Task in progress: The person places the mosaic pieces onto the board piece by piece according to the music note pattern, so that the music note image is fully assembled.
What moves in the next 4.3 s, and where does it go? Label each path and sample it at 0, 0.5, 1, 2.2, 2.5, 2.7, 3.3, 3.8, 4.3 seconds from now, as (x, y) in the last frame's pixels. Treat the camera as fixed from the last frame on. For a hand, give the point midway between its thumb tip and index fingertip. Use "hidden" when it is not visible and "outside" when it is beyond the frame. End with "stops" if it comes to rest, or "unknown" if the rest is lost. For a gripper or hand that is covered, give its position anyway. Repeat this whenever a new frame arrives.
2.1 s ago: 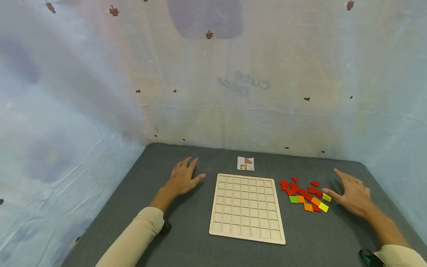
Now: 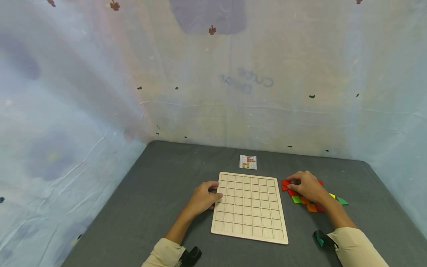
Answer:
red square tile: (286, 182) (285, 182) (277, 181) (252, 178) (250, 179) stops
right hand: (285, 185) (284, 184) (276, 182) (250, 181) (248, 182) (248, 181) (246, 181) (245, 181) (250, 179)

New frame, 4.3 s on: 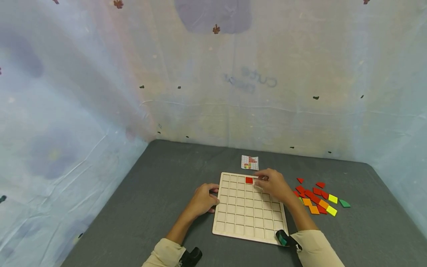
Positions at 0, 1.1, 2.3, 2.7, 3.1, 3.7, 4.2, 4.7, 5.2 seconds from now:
red triangle tile: (300, 180) (300, 180) (300, 180) (300, 180) (297, 180) (296, 181) (293, 179) (285, 177) (276, 177)
right hand: (252, 180) (274, 170) (295, 177) (296, 180) (295, 181) (293, 183) (289, 181) (281, 179) (271, 179)

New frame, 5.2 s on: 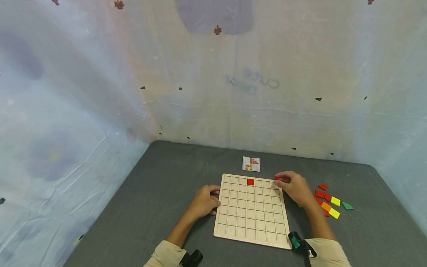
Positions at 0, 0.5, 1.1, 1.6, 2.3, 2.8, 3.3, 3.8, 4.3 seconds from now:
red triangle tile: (278, 179) (270, 179) (262, 180) (258, 181) stops
right hand: (273, 181) (266, 182) (257, 183) (255, 185) (255, 185) (256, 184) (269, 182) (286, 184) (292, 191)

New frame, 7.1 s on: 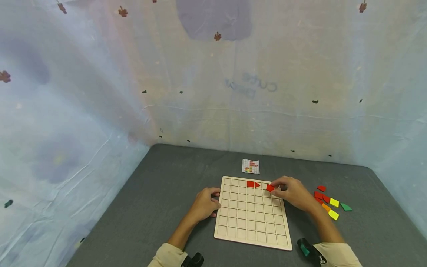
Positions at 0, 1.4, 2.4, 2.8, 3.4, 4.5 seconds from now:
red square tile: (270, 188) (253, 191) stops
right hand: (269, 191) (251, 193) (249, 193) (249, 193) (259, 190) (292, 191)

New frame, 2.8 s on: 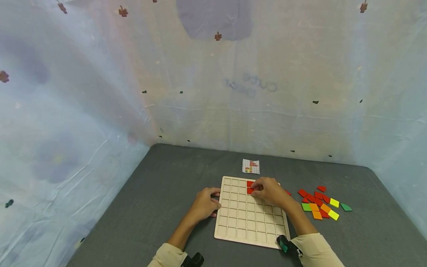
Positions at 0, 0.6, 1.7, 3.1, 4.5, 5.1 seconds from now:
red square tile: (302, 193) (302, 193) hidden (301, 193) (285, 190) (273, 186)
right hand: (249, 194) (259, 190) (292, 191) (300, 194) (282, 193) (270, 189)

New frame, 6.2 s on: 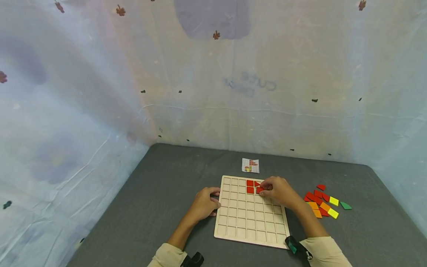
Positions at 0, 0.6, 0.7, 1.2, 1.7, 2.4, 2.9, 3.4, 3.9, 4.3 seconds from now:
red triangle tile: (287, 193) (287, 193) (287, 193) (287, 193) (287, 193) (287, 193) (287, 191) (287, 190) (282, 188) (274, 188)
right hand: (258, 192) (256, 192) (257, 192) (264, 190) (275, 187) (285, 190) (283, 193) (283, 193) (276, 192) (268, 191)

